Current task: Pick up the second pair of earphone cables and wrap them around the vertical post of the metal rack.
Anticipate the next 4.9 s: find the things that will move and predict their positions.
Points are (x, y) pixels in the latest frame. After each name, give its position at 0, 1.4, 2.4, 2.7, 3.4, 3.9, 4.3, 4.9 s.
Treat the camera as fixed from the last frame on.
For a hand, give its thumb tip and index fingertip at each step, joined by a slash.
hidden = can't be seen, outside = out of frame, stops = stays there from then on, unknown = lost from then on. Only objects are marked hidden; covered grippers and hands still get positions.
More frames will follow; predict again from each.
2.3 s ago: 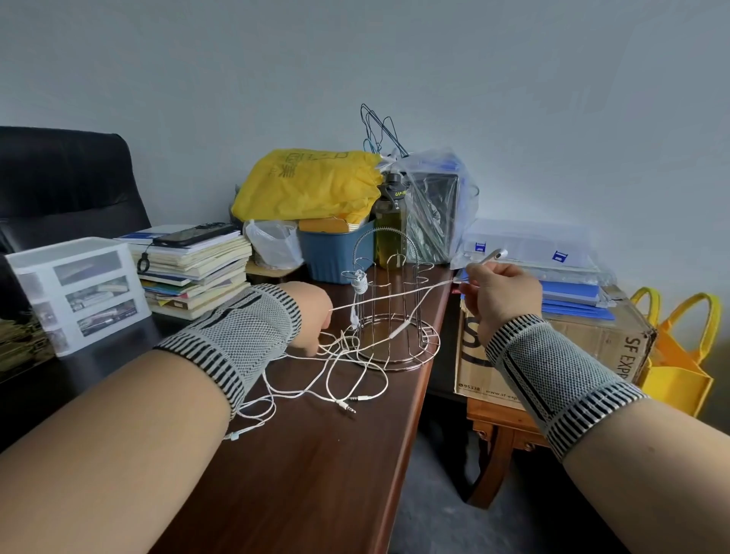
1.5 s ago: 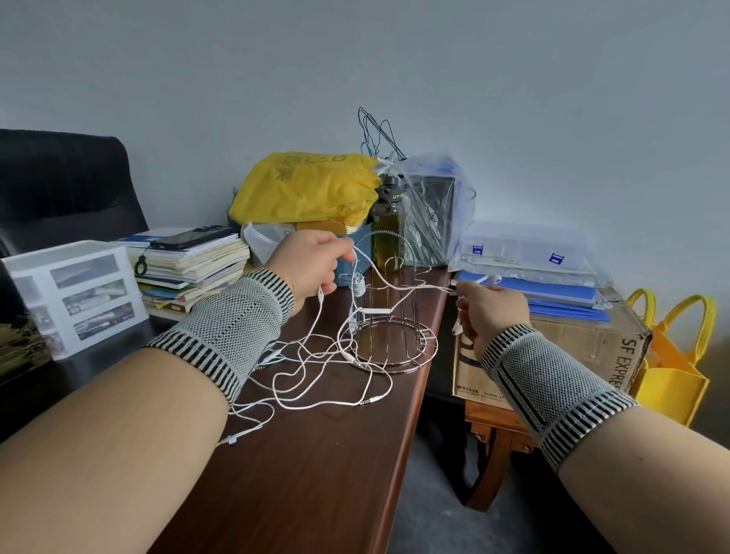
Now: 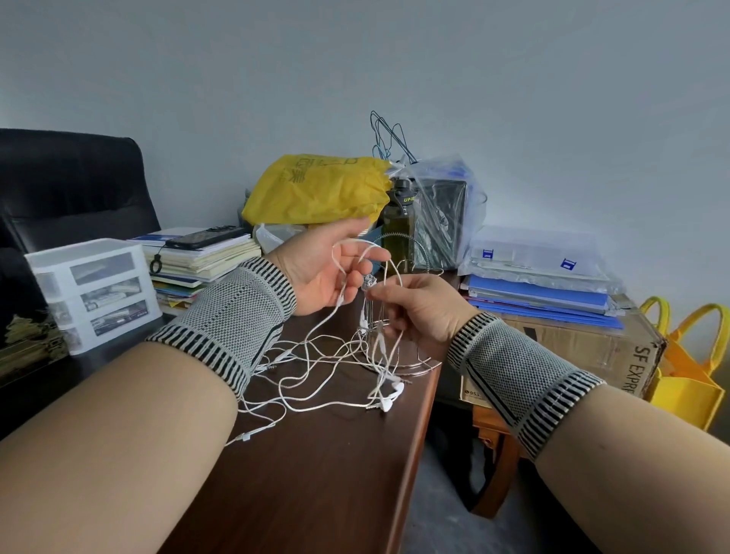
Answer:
white wired earphones: (382, 297) (396, 308) (384, 324) (355, 326) (369, 258) (379, 260) (385, 268) (345, 290)
left hand: (372, 222)/(390, 261) (422, 300)/(390, 308) (422, 300)/(432, 281) (382, 243)/(382, 261) (345, 237)/(352, 252) (344, 259)/(345, 272) (345, 266)/(344, 282) (317, 287)/(318, 302)
right hand: (367, 294)/(372, 300) (400, 250)/(385, 276) (391, 263)/(404, 289) (414, 270)/(413, 282) (407, 282)/(414, 293) (434, 258)/(444, 252) (447, 253)/(442, 246) (395, 253)/(390, 246)

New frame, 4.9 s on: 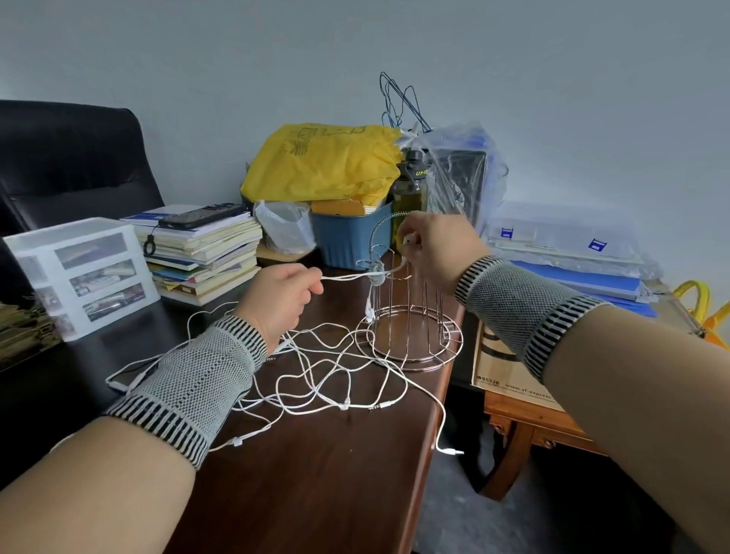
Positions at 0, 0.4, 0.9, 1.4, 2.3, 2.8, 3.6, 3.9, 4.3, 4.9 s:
white wired earphones: (348, 278) (369, 312) (375, 317) (377, 307) (391, 319) (390, 327) (388, 358) (415, 307) (415, 305) (431, 306)
left hand: (316, 274)/(316, 292) (353, 315)/(346, 332) (359, 319)/(363, 342) (367, 301)/(376, 322) (385, 329)/(387, 356) (366, 326)/(361, 342) (354, 307)/(354, 313) (406, 301)/(407, 311) (354, 291)/(351, 297) (318, 276)/(317, 279)
right hand: (405, 235)/(400, 227) (409, 252)/(404, 250) (412, 269)/(403, 266) (381, 272)/(376, 264) (403, 329)/(385, 297) (414, 326)/(412, 332) (475, 319)/(461, 322) (416, 296)/(392, 294) (459, 289)/(459, 322) (511, 307)/(505, 335)

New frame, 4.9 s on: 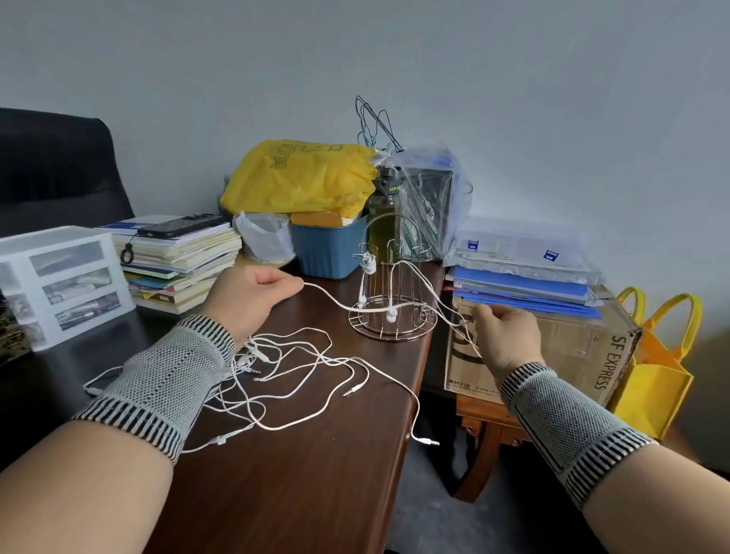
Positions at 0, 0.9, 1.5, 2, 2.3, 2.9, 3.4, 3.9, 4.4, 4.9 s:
white wired earphones: (405, 305) (404, 284) (390, 303) (411, 275) (416, 302) (421, 299) (426, 310) (417, 311) (410, 303) (412, 314)
left hand: (303, 279)/(302, 281) (295, 275)/(291, 274) (359, 282)/(358, 287) (302, 268)/(297, 269) (312, 268)/(310, 268) (389, 281)/(391, 303) (394, 286)/(394, 286) (394, 283)/(385, 280) (398, 280)/(395, 283) (390, 282)/(391, 283)
right hand: (474, 306)/(470, 331) (470, 283)/(460, 300) (391, 282)/(381, 283) (468, 274)/(456, 285) (455, 278)/(446, 292) (442, 278)/(447, 293) (458, 294)/(465, 305) (416, 298)/(422, 284) (405, 277)/(412, 284) (400, 274)/(407, 258)

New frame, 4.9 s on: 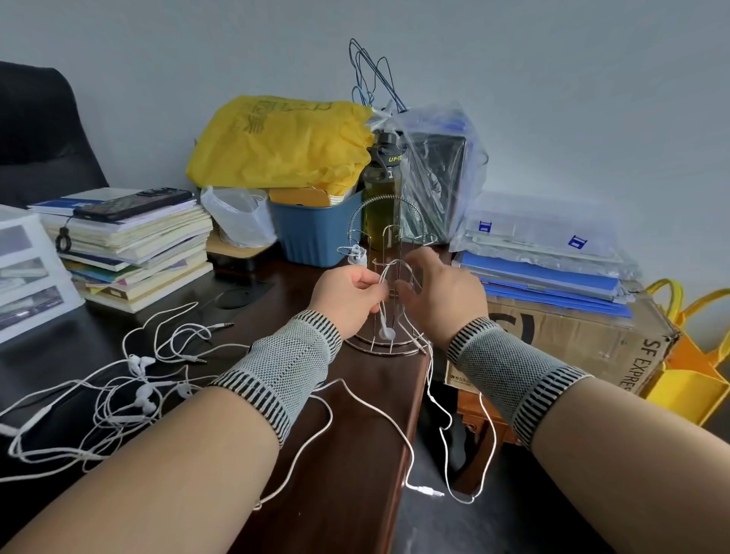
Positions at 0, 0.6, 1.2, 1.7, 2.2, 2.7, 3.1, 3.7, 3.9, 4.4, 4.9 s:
white wired earphones: (411, 326) (425, 332) (409, 318) (411, 310) (416, 295) (411, 295) (407, 298) (418, 299) (424, 306) (429, 302) (438, 304)
metal wire rack: (389, 280) (389, 280) (389, 280) (389, 280) (389, 280) (389, 280) (389, 280) (406, 292) (410, 295) stops
left hand: (384, 284)/(385, 284) (398, 289)/(401, 293) (394, 275)/(414, 281) (400, 295)/(406, 289) (389, 285)/(392, 289) (388, 294)/(402, 298) (377, 290)/(371, 271) (403, 304)/(413, 299) (406, 305)/(409, 289) (409, 301)/(405, 262) (412, 310)/(418, 285)
right hand: (396, 275)/(406, 254) (411, 291)/(416, 300) (408, 335)/(412, 359) (420, 310)/(426, 331) (432, 299)/(432, 315) (424, 286)/(428, 306) (419, 296)/(421, 314) (432, 292)/(434, 313) (437, 304)/(439, 324) (442, 304)/(441, 315) (458, 317)/(452, 322)

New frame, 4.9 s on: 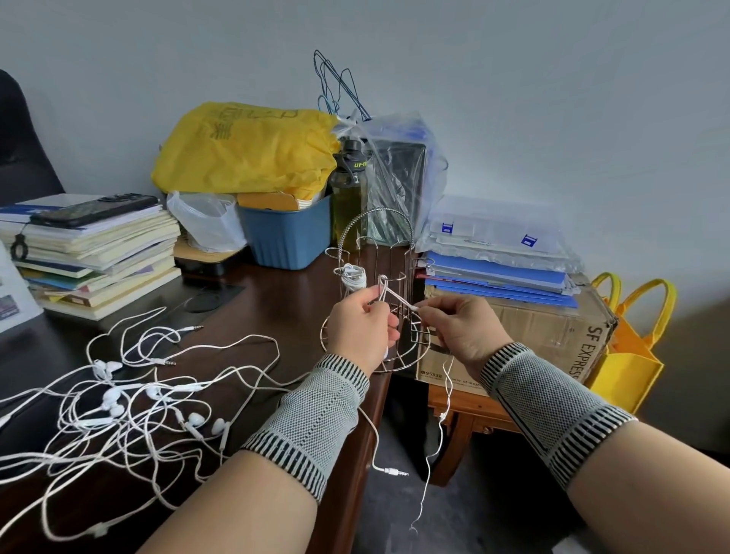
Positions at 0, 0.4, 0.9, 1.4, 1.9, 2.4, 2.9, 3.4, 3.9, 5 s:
white wired earphones: (399, 298) (400, 296) (400, 295) (405, 295) (407, 281) (398, 284) (386, 278) (410, 377) (412, 379) (399, 287)
left hand: (375, 304)/(381, 281) (375, 305)/(386, 289) (390, 291)/(401, 302) (384, 287)/(388, 269) (376, 291)/(383, 281) (390, 287)/(398, 288) (391, 290)/(401, 294) (388, 305)/(391, 296) (380, 319)/(394, 304) (390, 297)/(394, 288)
right hand: (417, 309)/(412, 314) (416, 307)/(417, 318) (424, 293)/(432, 301) (421, 298)/(428, 305) (439, 276)/(443, 284) (414, 250)/(411, 256) (377, 268)/(377, 263) (383, 279)/(383, 268) (374, 276)/(373, 265) (402, 316)/(396, 310)

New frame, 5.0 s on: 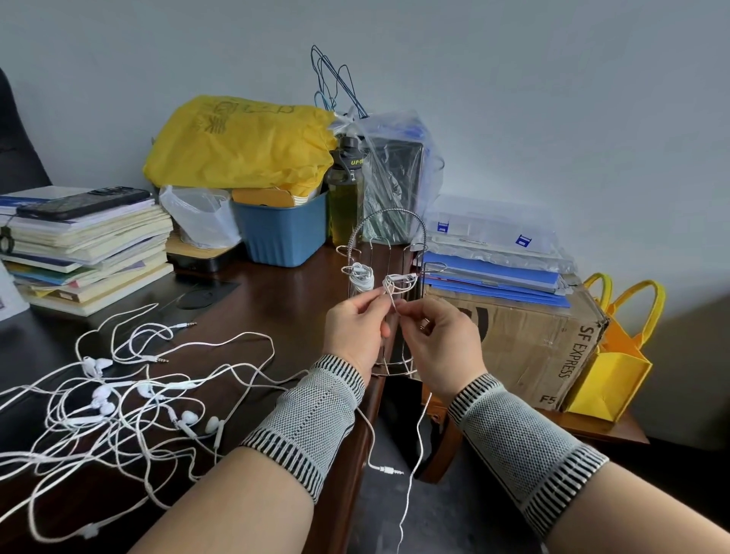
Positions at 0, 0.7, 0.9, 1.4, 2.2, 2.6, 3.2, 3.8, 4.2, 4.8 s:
white wired earphones: (397, 286) (399, 285) (398, 285) (397, 286) (400, 287) (402, 288) (402, 395) (395, 288) (384, 286) (383, 286)
metal wire rack: (386, 294) (386, 293) (387, 293) (386, 294) (384, 294) (383, 297) (381, 294) (382, 294) (367, 291) (367, 292)
left hand: (387, 295)/(392, 286) (387, 287)/(402, 304) (388, 292)/(402, 298) (390, 292)/(397, 293) (388, 292)/(394, 296) (392, 296)/(401, 299) (381, 311)/(398, 309) (390, 291)/(396, 297) (375, 285)/(380, 291) (376, 287)/(382, 297)
right hand: (399, 314)/(393, 309) (417, 296)/(412, 274) (422, 290)/(411, 277) (420, 290)/(412, 289) (408, 253)/(423, 257) (375, 259)/(398, 255) (379, 301)/(381, 309) (416, 304)/(417, 311) (461, 326)/(463, 331) (379, 251)/(387, 252)

